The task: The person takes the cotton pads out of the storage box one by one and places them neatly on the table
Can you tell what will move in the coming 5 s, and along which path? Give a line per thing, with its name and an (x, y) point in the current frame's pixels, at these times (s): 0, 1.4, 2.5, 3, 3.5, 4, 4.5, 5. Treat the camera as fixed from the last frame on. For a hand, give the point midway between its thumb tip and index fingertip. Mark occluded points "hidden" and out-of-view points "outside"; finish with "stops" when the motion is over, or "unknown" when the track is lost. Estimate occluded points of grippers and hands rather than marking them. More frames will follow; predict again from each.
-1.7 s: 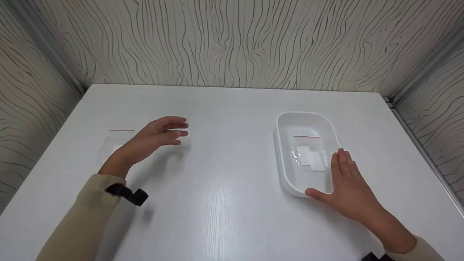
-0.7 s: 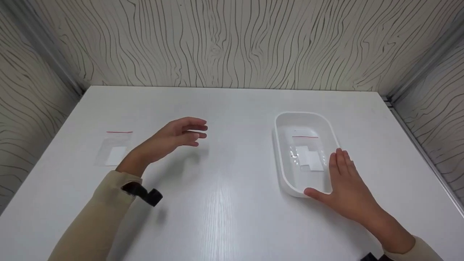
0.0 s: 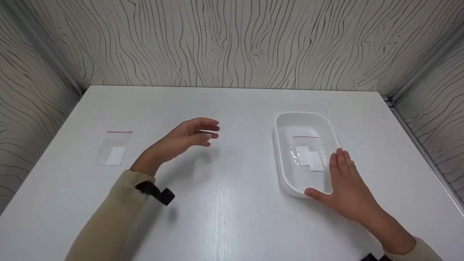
left hand: (220, 137) (246, 137) (263, 139) (278, 138) (290, 141) (299, 141) (307, 140) (317, 137)

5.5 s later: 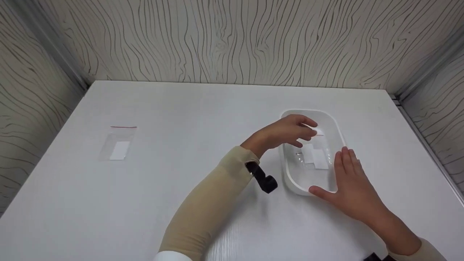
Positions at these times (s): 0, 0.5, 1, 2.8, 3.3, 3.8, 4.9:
left hand: (322, 136) (321, 140) (320, 149) (322, 151) unknown

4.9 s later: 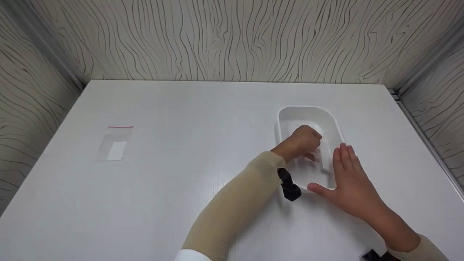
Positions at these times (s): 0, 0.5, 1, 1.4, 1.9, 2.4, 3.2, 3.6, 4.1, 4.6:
cotton pad in clear zip bag: (319, 154) (320, 154) (319, 154) (319, 152) (319, 151) (319, 149) (318, 144) (319, 142) (319, 141) (314, 139)
left hand: (324, 147) (325, 147) (325, 148) (325, 146) (325, 145) (324, 145) (325, 142) (325, 139) (324, 137) (318, 137)

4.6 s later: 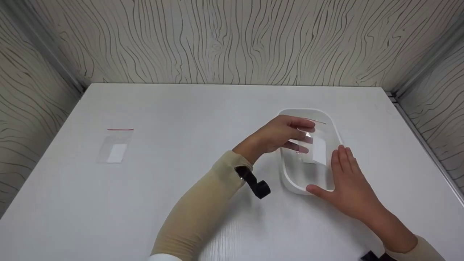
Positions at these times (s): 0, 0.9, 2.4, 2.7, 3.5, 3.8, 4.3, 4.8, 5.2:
cotton pad in clear zip bag: (312, 141) (297, 133) (274, 132) (269, 133) (256, 134) (250, 136) (239, 139) (232, 140) (226, 139)
left hand: (317, 139) (299, 131) (277, 129) (271, 129) (259, 131) (253, 132) (243, 136) (236, 137) (230, 137)

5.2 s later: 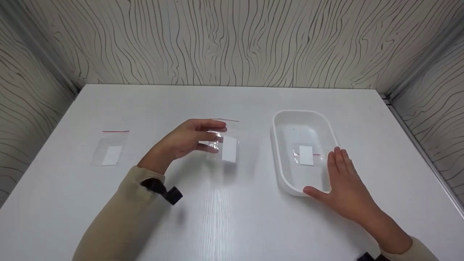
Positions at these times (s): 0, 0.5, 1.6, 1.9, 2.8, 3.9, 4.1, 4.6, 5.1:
cotton pad in clear zip bag: (223, 141) (214, 143) (200, 142) (195, 141) (177, 143) (160, 144) (157, 145) (154, 148) (149, 151)
left hand: (227, 138) (218, 140) (204, 141) (199, 140) (182, 141) (165, 144) (162, 144) (158, 147) (156, 147)

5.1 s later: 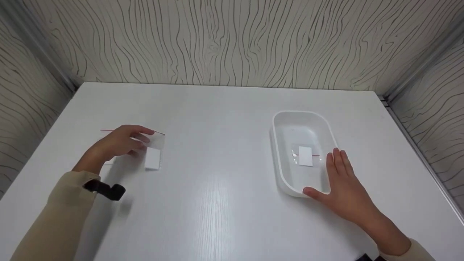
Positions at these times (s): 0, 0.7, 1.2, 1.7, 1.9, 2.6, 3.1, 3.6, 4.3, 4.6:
left hand: (155, 146) (152, 144) (151, 143) (151, 139) (152, 139) (148, 134) (144, 129) (150, 128) (161, 129) (163, 130)

